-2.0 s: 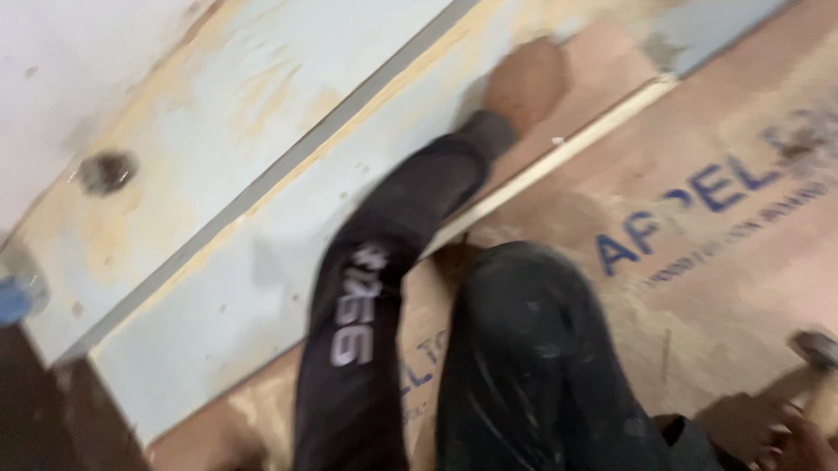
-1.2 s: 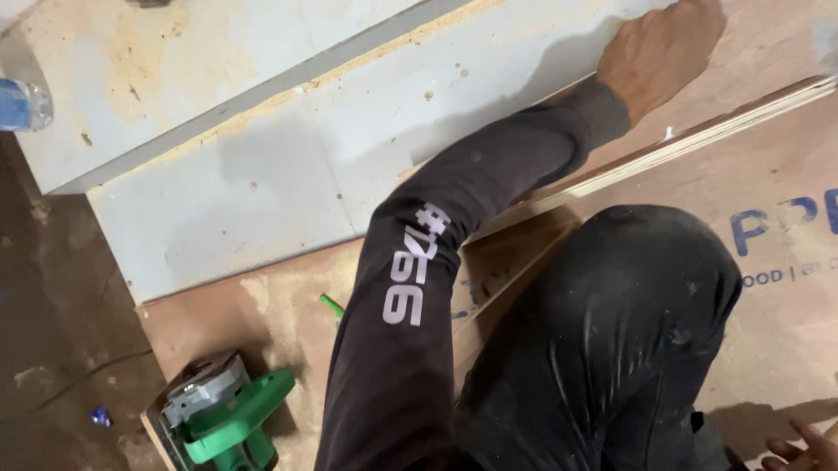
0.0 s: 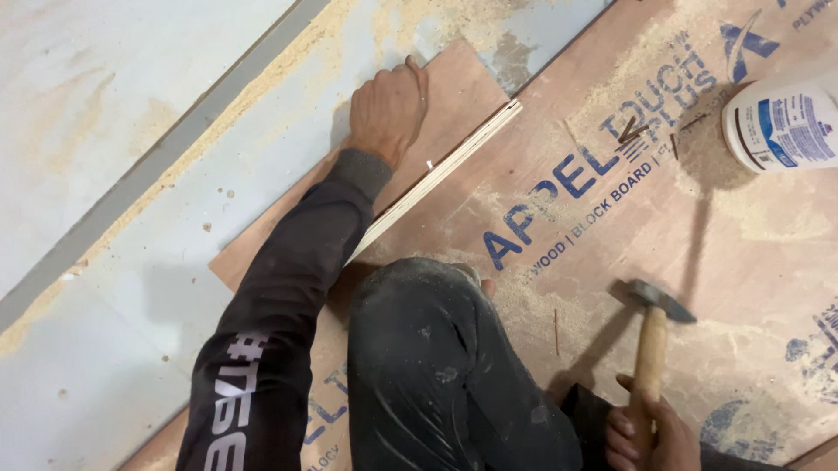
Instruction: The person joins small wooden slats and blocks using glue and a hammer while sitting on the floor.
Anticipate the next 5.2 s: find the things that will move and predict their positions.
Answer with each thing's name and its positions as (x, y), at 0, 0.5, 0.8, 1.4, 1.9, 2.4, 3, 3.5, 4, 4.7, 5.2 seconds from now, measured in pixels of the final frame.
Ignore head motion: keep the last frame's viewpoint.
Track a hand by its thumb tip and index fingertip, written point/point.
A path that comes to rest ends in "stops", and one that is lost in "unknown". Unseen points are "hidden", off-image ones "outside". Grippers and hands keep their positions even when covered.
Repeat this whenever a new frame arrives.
L-shaped plywood assembly: (373, 183) (365, 189) (360, 194) (363, 197) (358, 198) (363, 186) (372, 177) (512, 287) (590, 452) outside outside
wooden-handled hammer: (651, 356) (610, 301) (571, 171) (579, 161) (582, 148) (532, 158) (620, 227) (622, 315) (597, 288) (561, 251) (561, 251)
left hand: (415, 61)/(406, 95) (415, 62)/(407, 99) (415, 66)/(410, 101) (416, 67)/(415, 101) (408, 61)/(412, 98) (412, 54)/(415, 88) (411, 39)/(404, 70) (592, 225)/(585, 242) (644, 213)/(603, 208) (769, 438)/(744, 343) (370, 278)/(357, 255)
right hand: (648, 395)/(621, 379) (601, 366)/(603, 323) (549, 249)/(573, 192) (542, 239)/(556, 182) (535, 230)/(545, 177) (531, 220)/(547, 173) (611, 315)/(647, 273) (670, 468)/(691, 396) outside/(731, 414) outside (836, 306)/(809, 302)

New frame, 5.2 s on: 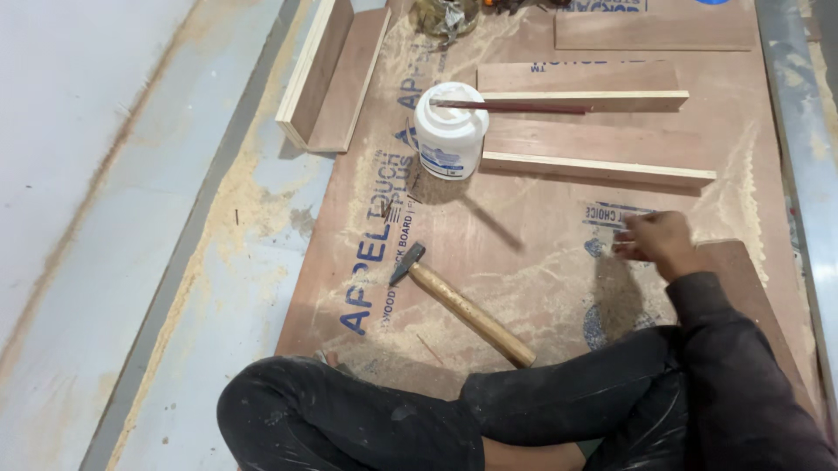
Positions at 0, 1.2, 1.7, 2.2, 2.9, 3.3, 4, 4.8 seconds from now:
wooden-handled hammer: (461, 309) (449, 314) (436, 297) (451, 318) (464, 315) stops
red-brown glue spreader stick: (511, 106) (511, 106) (511, 106) (511, 106) (511, 106) (482, 114) (517, 163) hidden
plywood board with blue lettering: (351, 81) (360, 69) (273, 95) (342, 295) (457, 305) (435, 284) (429, 282) (428, 294)
left hand: (268, 398)/(267, 393) (367, 145)/(349, 129) (227, 111)/(211, 91) (202, 291)/(187, 274) (394, 295)/(385, 282) (392, 291)/(381, 277) (398, 290)/(383, 274) (391, 310)/(387, 296)
right hand: (627, 215)/(624, 224) (480, 365)/(494, 344) (472, 345)/(480, 321) (473, 354)/(478, 331) (505, 219)/(484, 182) (507, 124)/(503, 114) (535, 182)/(546, 164) (527, 251)/(511, 259)

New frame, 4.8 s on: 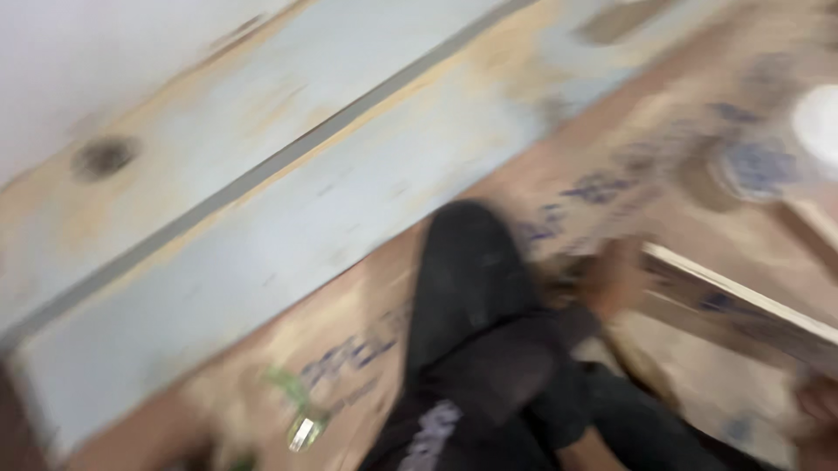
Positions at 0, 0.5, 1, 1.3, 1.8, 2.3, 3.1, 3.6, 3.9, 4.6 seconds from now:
red-brown glue spreader stick: hidden hidden (696, 320) (678, 312) (715, 329) (755, 351) outside outside outside (795, 361)
plywood board with blue lettering: (740, 307) (764, 304) (788, 302) (805, 300) (795, 294) (789, 289) (775, 288) (771, 285) (770, 286) (789, 286)
left hand: (579, 264)/(585, 249) (551, 259)/(550, 239) (654, 242)/(658, 221) (648, 236)/(663, 217) (660, 240)/(664, 220) (661, 242)/(664, 222) (660, 241)/(662, 221) (661, 240)/(660, 221) (664, 240)/(664, 218) (674, 241)/(674, 221)
right hand: (812, 331)/(772, 321) (713, 288)/(708, 283) (694, 365)/(702, 339) (679, 360)/(685, 330) (704, 372)/(720, 350) (731, 390)/(755, 370) outside outside outside (748, 419)/(802, 384)

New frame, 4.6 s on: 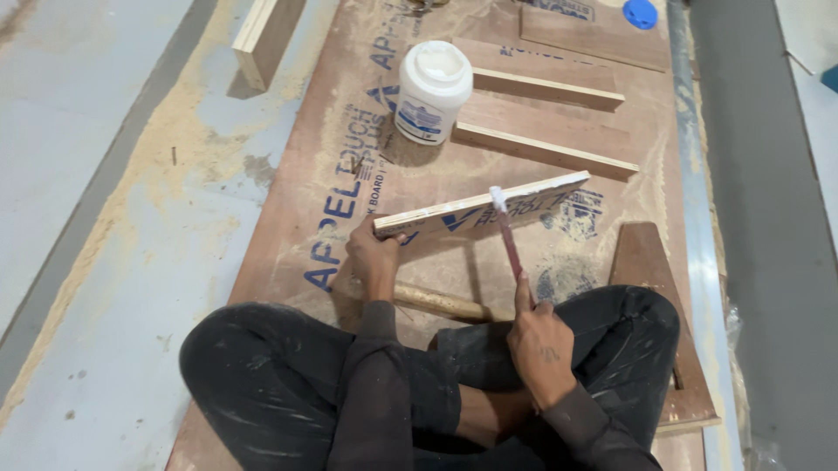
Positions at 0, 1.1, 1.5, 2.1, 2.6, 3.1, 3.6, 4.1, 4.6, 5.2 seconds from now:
wooden-handled hammer: (439, 302) (439, 302) (439, 302) (439, 302) (439, 302) (439, 302) (422, 309) (423, 306) (442, 316) (440, 310)
red-brown glue spreader stick: (515, 262) (445, 314) (511, 179) (481, 118) stops
plywood board with blue lettering: (482, 213) (492, 214) (481, 219) (457, 232) (501, 206) (523, 188) stops
thin wooden slat: hidden hidden hidden hidden hidden hidden hidden hidden (305, 240) (324, 248)
left hand: (401, 235)/(389, 222) (400, 235)/(394, 220) (384, 242)/(378, 232) (356, 262)/(346, 247) (410, 225)/(401, 213) (429, 192)/(412, 176) outside outside (253, 284)/(268, 254) (317, 254)/(326, 232)
right hand: (524, 319)/(527, 273) (459, 342)/(444, 330) (529, 221)/(527, 198) (549, 117)/(562, 88) (550, 231)/(546, 233) (520, 237)/(519, 243) (445, 327)/(456, 296) (460, 325)/(459, 308) (473, 334)/(474, 314) (465, 336)/(466, 312)

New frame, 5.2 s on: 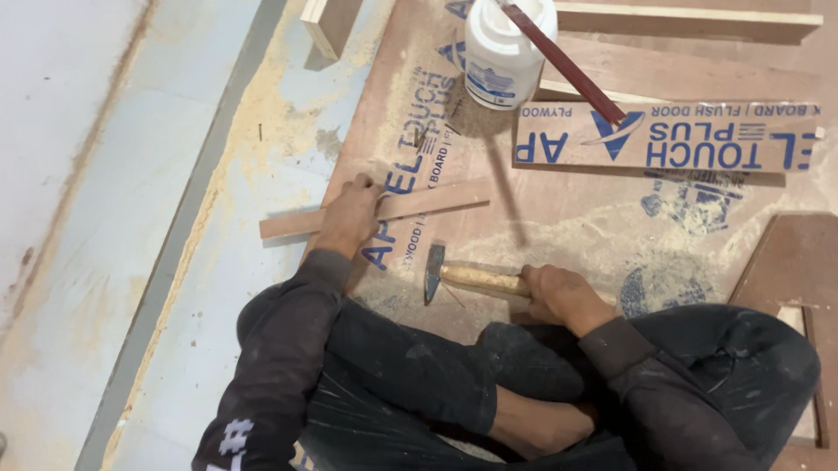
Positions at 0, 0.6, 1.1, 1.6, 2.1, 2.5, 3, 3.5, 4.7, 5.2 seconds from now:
wooden-handled hammer: (504, 281) (494, 289) (490, 285) (486, 285) (492, 284) (489, 292) (500, 237) (489, 217) (484, 216) (497, 210)
thin wooden slat: (376, 211) (361, 214) (361, 214) (361, 214) (365, 218) stops
small dark nail: hidden hidden (443, 141) (447, 195) (459, 198) (455, 201) (455, 203) (456, 205) (444, 213) (455, 209)
left hand: (372, 215)/(383, 191) (433, 149)/(435, 145) (442, 161)/(447, 153) (437, 198)/(442, 190) (457, 201)/(461, 196) (456, 202)/(461, 197) (454, 201)/(459, 196) (455, 206)/(458, 199) (452, 212)/(454, 205) (458, 206)/(462, 199)
right hand: (524, 316)/(533, 289) (529, 304)/(525, 283) (531, 304)/(526, 285) (523, 300)/(521, 285) (500, 304)/(510, 277) (501, 308)/(512, 285) (513, 269)/(524, 272) (499, 237)/(519, 250) (495, 243)/(516, 259) (510, 233)/(533, 244)

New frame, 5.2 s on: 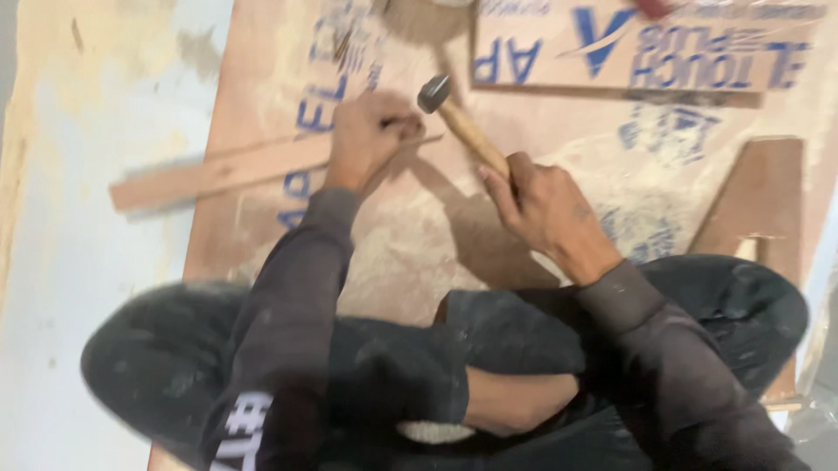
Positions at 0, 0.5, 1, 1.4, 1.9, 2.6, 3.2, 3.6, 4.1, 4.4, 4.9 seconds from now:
wooden-handled hammer: (478, 144) (510, 199) (497, 231) stops
plywood board with blue lettering: (642, 46) (642, 46) (654, 27) (641, 48) (642, 57) (381, 128) (439, 155) (329, 187) (457, 153) (474, 153) (482, 152)
thin wooden slat: (275, 160) (259, 131) (182, 110) (233, 158) (199, 152) (239, 160) (333, 159) stops
small dark nail: (403, 127) (386, 61) (410, 98) (316, 51) (306, 40) (404, 91) (496, 127) (497, 123) (495, 126) (497, 133) (501, 130)
left hand: (406, 123)/(411, 112) (351, 117)/(354, 63) (324, 156)/(345, 55) (300, 145)/(294, 53) (276, 138)/(262, 52) (315, 160)/(359, 69) (409, 174)/(485, 118) (410, 170)/(481, 111) (408, 171)/(479, 114) (414, 174)/(485, 114) (415, 170)/(488, 112)
right hand: (487, 167)/(514, 178) (500, 200)/(517, 189) (647, 56)/outside (722, 37)/outside (753, 98)/(757, 97) (522, 124)/(521, 98) (504, 147)/(499, 119) (500, 147)/(500, 131) (500, 143)/(493, 121) (529, 137)/(520, 131) (527, 127)/(510, 142)

